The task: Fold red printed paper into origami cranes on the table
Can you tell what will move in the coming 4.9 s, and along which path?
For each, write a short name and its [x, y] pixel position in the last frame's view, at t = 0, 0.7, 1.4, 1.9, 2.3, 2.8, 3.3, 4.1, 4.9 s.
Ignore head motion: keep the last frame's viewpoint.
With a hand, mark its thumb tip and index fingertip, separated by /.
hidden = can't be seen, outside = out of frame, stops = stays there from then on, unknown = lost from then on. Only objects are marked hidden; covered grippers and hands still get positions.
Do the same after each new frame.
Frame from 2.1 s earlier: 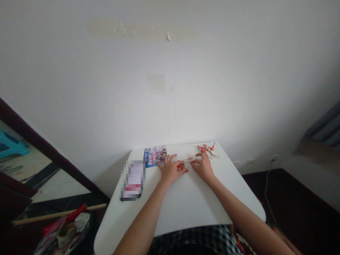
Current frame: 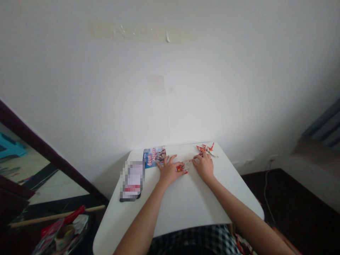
left hand: [185, 172]/[183, 166] [185, 173]/[182, 165] [184, 171]/[183, 165] [185, 173]/[183, 164] [185, 173]/[184, 164] [185, 170]/[184, 165] [180, 163]/[179, 160] [177, 167]/[181, 160] [182, 169]/[184, 162]
right hand: [194, 160]/[194, 159] [191, 166]/[190, 161] [188, 173]/[189, 163] [191, 169]/[189, 163] [192, 168]/[189, 162] [192, 167]/[189, 161] [194, 162]/[192, 162] [194, 164]/[191, 163] [189, 169]/[186, 164]

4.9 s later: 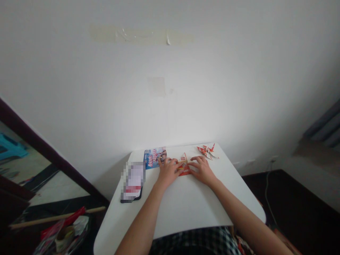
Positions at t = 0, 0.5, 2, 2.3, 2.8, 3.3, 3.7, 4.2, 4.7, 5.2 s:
right hand: [190, 170]/[187, 165] [189, 171]/[187, 163] [193, 165]/[192, 165] [192, 164]/[191, 164] [189, 162]/[190, 162] stops

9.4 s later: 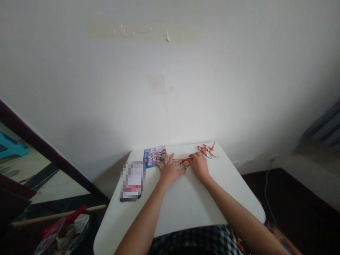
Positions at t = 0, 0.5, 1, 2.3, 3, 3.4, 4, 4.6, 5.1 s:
right hand: [192, 160]/[189, 157] [192, 161]/[192, 161] [191, 161]/[190, 163] [193, 160]/[193, 161] [195, 159]/[196, 161] [196, 158]/[196, 160] [196, 158]/[196, 160] [196, 157]/[195, 158] [194, 159]/[194, 157]

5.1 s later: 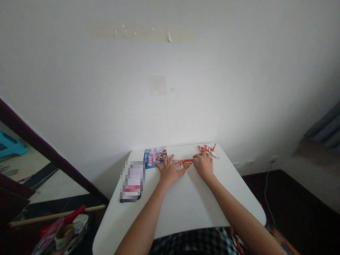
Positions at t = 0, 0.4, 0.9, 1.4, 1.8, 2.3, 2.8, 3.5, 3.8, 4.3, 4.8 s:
right hand: [195, 160]/[194, 158] [193, 161]/[192, 159] [191, 162]/[192, 159] [190, 164]/[190, 160] [189, 166]/[189, 160] [188, 168]/[189, 160] [187, 169]/[189, 159] [191, 161]/[192, 159] [191, 163]/[192, 158] [188, 168]/[191, 159] [187, 170]/[191, 158]

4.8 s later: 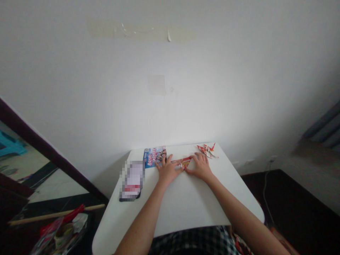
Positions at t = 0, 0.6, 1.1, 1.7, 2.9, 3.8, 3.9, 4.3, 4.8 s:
right hand: [186, 169]/[190, 157] [191, 162]/[191, 158] [192, 158]/[193, 157] [188, 167]/[190, 158] [190, 163]/[189, 162] [194, 157]/[193, 158] [194, 157]/[193, 158] [193, 159]/[192, 158] [189, 161]/[185, 156]

